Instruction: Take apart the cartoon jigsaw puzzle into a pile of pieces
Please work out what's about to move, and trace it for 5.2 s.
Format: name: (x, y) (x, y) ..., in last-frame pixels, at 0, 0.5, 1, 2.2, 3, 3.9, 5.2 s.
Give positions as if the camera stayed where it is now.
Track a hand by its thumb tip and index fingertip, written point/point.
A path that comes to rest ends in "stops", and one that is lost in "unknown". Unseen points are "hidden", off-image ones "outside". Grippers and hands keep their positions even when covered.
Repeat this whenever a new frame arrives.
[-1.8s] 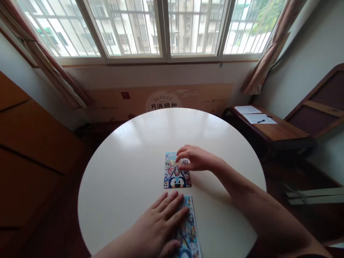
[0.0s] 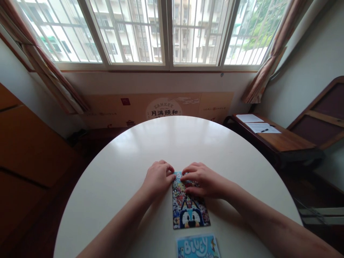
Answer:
left hand: (174, 175)/(174, 174) (173, 175)/(174, 174) (172, 170)/(173, 171) (177, 174)/(179, 173) (175, 174)/(177, 173) (174, 173)/(176, 172) (169, 166)/(172, 163)
right hand: (187, 192)/(181, 184) (187, 192)/(181, 185) (187, 191)/(181, 185) (192, 190)/(185, 180) (192, 189)/(185, 179) (192, 188)/(185, 180) (193, 189)/(189, 182)

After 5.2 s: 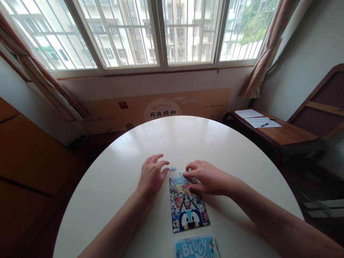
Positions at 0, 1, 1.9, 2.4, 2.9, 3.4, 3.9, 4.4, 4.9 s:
light blue puzzle piece: (181, 175) (178, 174) (178, 174) (172, 169) stops
light blue puzzle piece: hidden hidden hidden hidden (177, 170) (156, 167) (161, 173) (165, 171) (169, 168)
left hand: (166, 167)/(169, 164) (176, 177)/(177, 174) (175, 176)/(177, 176) (173, 171)/(176, 166) (175, 170)/(177, 169) (153, 166)/(154, 168) (158, 173)/(161, 176) (162, 171)/(166, 172) (165, 171)/(170, 169)

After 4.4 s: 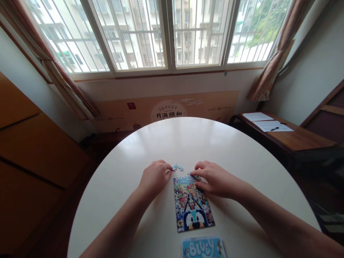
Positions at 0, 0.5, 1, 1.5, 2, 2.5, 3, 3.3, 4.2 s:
left hand: (170, 170)/(174, 172) (173, 170)/(177, 168) (182, 183)/(184, 185) (187, 185)/(186, 180) (187, 184)/(185, 180) (187, 183)/(185, 179) (187, 183)/(185, 179) (186, 183)/(187, 176) (180, 170)/(182, 171)
right hand: (197, 184)/(191, 180) (196, 186)/(189, 178) (198, 181)/(197, 178) (197, 180)/(192, 175) (197, 178)/(189, 170) (197, 180)/(188, 165) (197, 177)/(186, 163) (196, 175)/(187, 160) (195, 174)/(188, 158)

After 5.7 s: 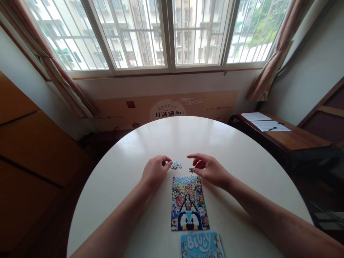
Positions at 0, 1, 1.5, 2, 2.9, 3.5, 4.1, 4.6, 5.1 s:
multicolored edge puzzle piece: (175, 179) (175, 179) (175, 179) (175, 179) (175, 179) (176, 178) (170, 170) (172, 167) hidden
left hand: (171, 162)/(172, 164) (167, 162)/(167, 160) (168, 163)/(170, 160) (167, 164)/(170, 165) (173, 181)/(175, 182) (175, 178)/(175, 181) (170, 168)/(169, 171) (167, 160)/(169, 160) (179, 178)/(182, 179)
right hand: (194, 170)/(186, 158) (196, 166)/(191, 164) (199, 170)/(194, 169) (201, 177)/(197, 175) (195, 201)/(183, 190) (194, 201)/(182, 188) (194, 200)/(184, 187) (194, 200)/(183, 188) (196, 197)/(183, 187)

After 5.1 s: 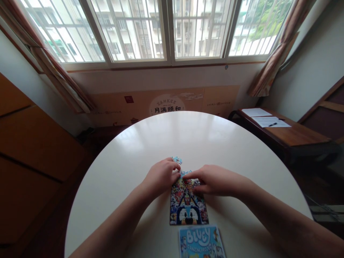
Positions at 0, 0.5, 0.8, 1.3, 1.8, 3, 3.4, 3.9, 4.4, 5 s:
blue patterned puzzle piece: (185, 173) (185, 173) (186, 172) (186, 166) (186, 167) (187, 165) (186, 163) (179, 165) hidden hidden
left hand: (178, 173)/(181, 174) (179, 173)/(181, 173) (179, 171)/(182, 171) (180, 166)/(180, 164) (180, 165)/(179, 164) (183, 167)/(185, 160) (184, 165)/(185, 162) (179, 166)/(181, 168) (179, 177)/(183, 177) (179, 176)/(180, 175)
right hand: (196, 192)/(182, 183) (196, 192)/(183, 182) (197, 192)/(183, 181) (193, 166)/(190, 167) (190, 169)/(190, 170) (190, 165)/(190, 169) (189, 164)/(189, 168) (192, 161)/(191, 164) (196, 168)/(192, 167) (199, 162)/(195, 163)

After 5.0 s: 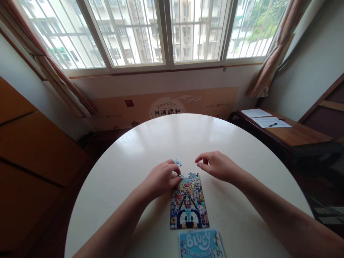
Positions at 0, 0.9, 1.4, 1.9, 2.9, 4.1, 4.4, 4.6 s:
multicolored puzzle piece: (191, 176) (191, 176) (191, 176) (191, 176) (193, 177) (181, 167) stops
multicolored edge puzzle piece: (196, 176) (196, 176) (196, 176) (196, 176) (197, 175) (186, 171) (184, 166) (185, 167)
left hand: (179, 178)/(180, 178) (176, 167)/(177, 169) (178, 178)/(181, 176) (180, 183)/(178, 183) (181, 184)/(178, 182) (178, 167)/(179, 169) (176, 163)/(176, 165) (179, 165)/(179, 167)
right hand: (199, 165)/(195, 165) (204, 166)/(196, 168) (217, 162)/(215, 168) (194, 174)/(188, 172) (199, 176)/(193, 178) (190, 171)/(186, 163) (188, 168)/(186, 165) (187, 171)/(187, 172)

